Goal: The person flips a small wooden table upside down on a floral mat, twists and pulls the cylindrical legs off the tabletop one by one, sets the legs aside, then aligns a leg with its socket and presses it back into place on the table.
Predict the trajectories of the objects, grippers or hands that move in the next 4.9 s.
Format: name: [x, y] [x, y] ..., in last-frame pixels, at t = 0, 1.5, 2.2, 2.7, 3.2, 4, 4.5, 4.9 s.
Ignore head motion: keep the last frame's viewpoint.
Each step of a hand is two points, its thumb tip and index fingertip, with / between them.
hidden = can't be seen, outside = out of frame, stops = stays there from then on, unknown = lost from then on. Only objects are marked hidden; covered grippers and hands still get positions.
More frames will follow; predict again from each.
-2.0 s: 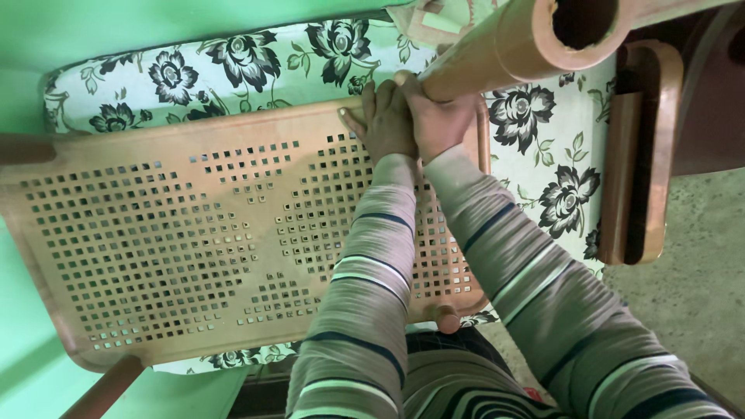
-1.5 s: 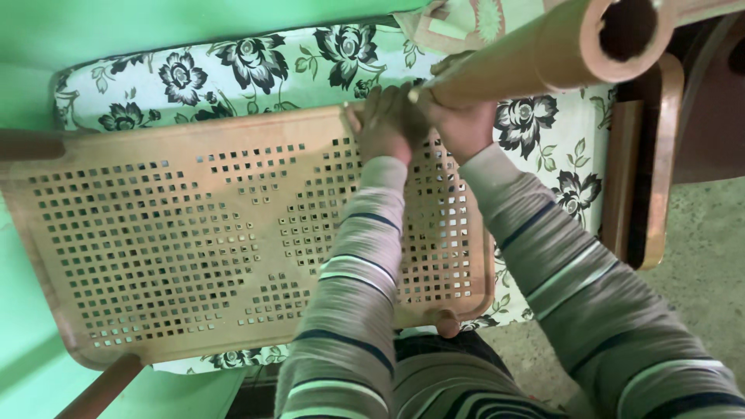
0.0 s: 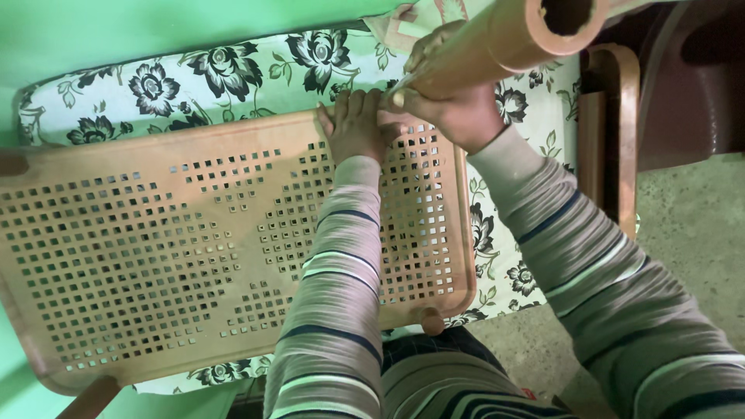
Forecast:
brown cylindrical table leg: [487, 51] [537, 149] [625, 176] [650, 178] [665, 171] [665, 171] [660, 161] [660, 161]
left hand: [400, 131]/[376, 92] [523, 202]/[508, 182] [567, 227]/[555, 206] [581, 228]/[561, 206] [594, 220]/[575, 200] [603, 223]/[582, 192] [580, 240]/[580, 219] [555, 221]/[561, 202]
right hand: [397, 101]/[411, 76] [523, 160]/[515, 141] [587, 261]/[576, 235] [609, 262]/[598, 252] [622, 255]/[612, 252] [614, 254]/[612, 257] [609, 248]/[599, 246] [571, 223]/[557, 218]

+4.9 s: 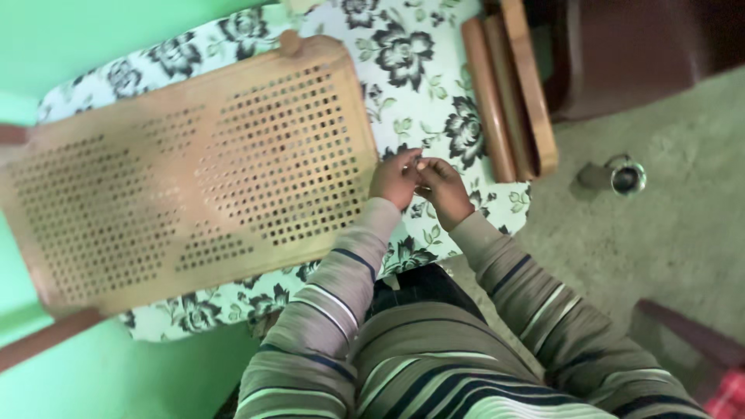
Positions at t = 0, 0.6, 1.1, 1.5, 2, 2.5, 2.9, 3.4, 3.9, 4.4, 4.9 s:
brown cylindrical table leg: [38, 342] [38, 342] [38, 342] [38, 342] [38, 342] [38, 342] [38, 342] [38, 342] [32, 317] [39, 318] [30, 303]
left hand: [414, 167]/[420, 150] [365, 225]/[367, 207] [319, 229]/[315, 210] [262, 256]/[252, 237] [212, 275]/[195, 257] [125, 302]/[105, 302] [113, 310]/[109, 318] [137, 290]/[112, 291] [161, 287]/[126, 267] [154, 277]/[144, 261] [148, 284]/[138, 265]
right hand: [422, 166]/[416, 165] [374, 207]/[376, 191] [334, 224]/[336, 206] [272, 256]/[268, 229] [179, 314]/[159, 271] [119, 331]/[95, 286] [67, 359]/[30, 311] [13, 389]/outside outside outside outside

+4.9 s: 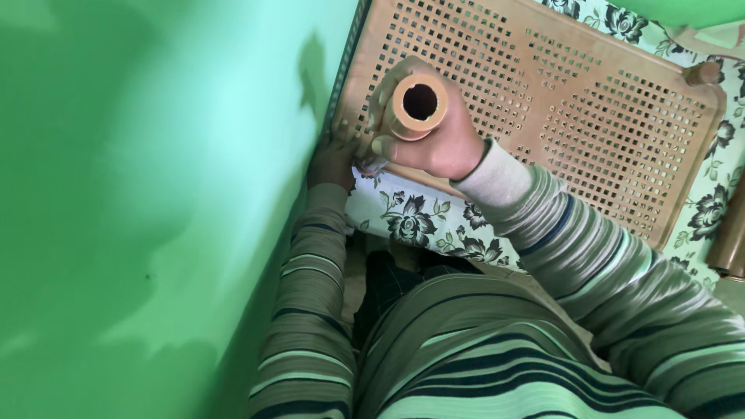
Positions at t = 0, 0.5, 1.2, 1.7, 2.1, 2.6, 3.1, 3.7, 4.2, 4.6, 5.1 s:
brown cylindrical table leg: [403, 121] [431, 102] [483, 146] [549, 179] [647, 230] [701, 216] [703, 221] [686, 217] [702, 220] [692, 221] [692, 221]
left hand: [347, 160]/[359, 138] [344, 157]/[349, 137] [399, 131]/[381, 111] [455, 135]/[453, 134] [524, 235]/[517, 223] [610, 278]/[596, 261] [610, 270]/[603, 255] [610, 258]/[601, 249] [628, 265]/[611, 254] [618, 263]/[611, 254] [609, 262]/[608, 250]
right hand: [380, 147]/[385, 103] [450, 66]/[459, 33] [594, 152]/[550, 136] [629, 209]/[594, 204] [681, 229]/[659, 216] [648, 253]/[642, 238] [649, 269]/[638, 258] [640, 266]/[631, 272] [644, 269]/[630, 266] [626, 271]/[618, 270] [619, 272]/[615, 274]

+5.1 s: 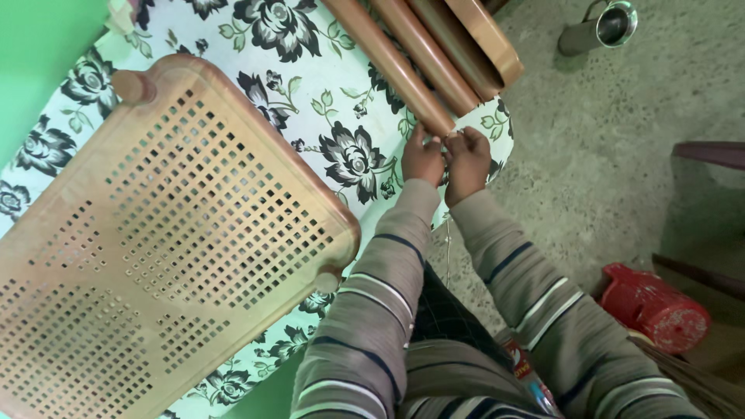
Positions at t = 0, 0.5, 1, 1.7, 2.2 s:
left hand: [437, 140]/[429, 121] [437, 144]/[427, 133] [387, 161]/[389, 146] [256, 267]/[252, 253] [275, 309]/[250, 290]
right hand: [454, 137]/[463, 130] [445, 144]/[454, 137] [387, 166]/[388, 160] [255, 273]/[251, 255] [313, 296]/[276, 265]

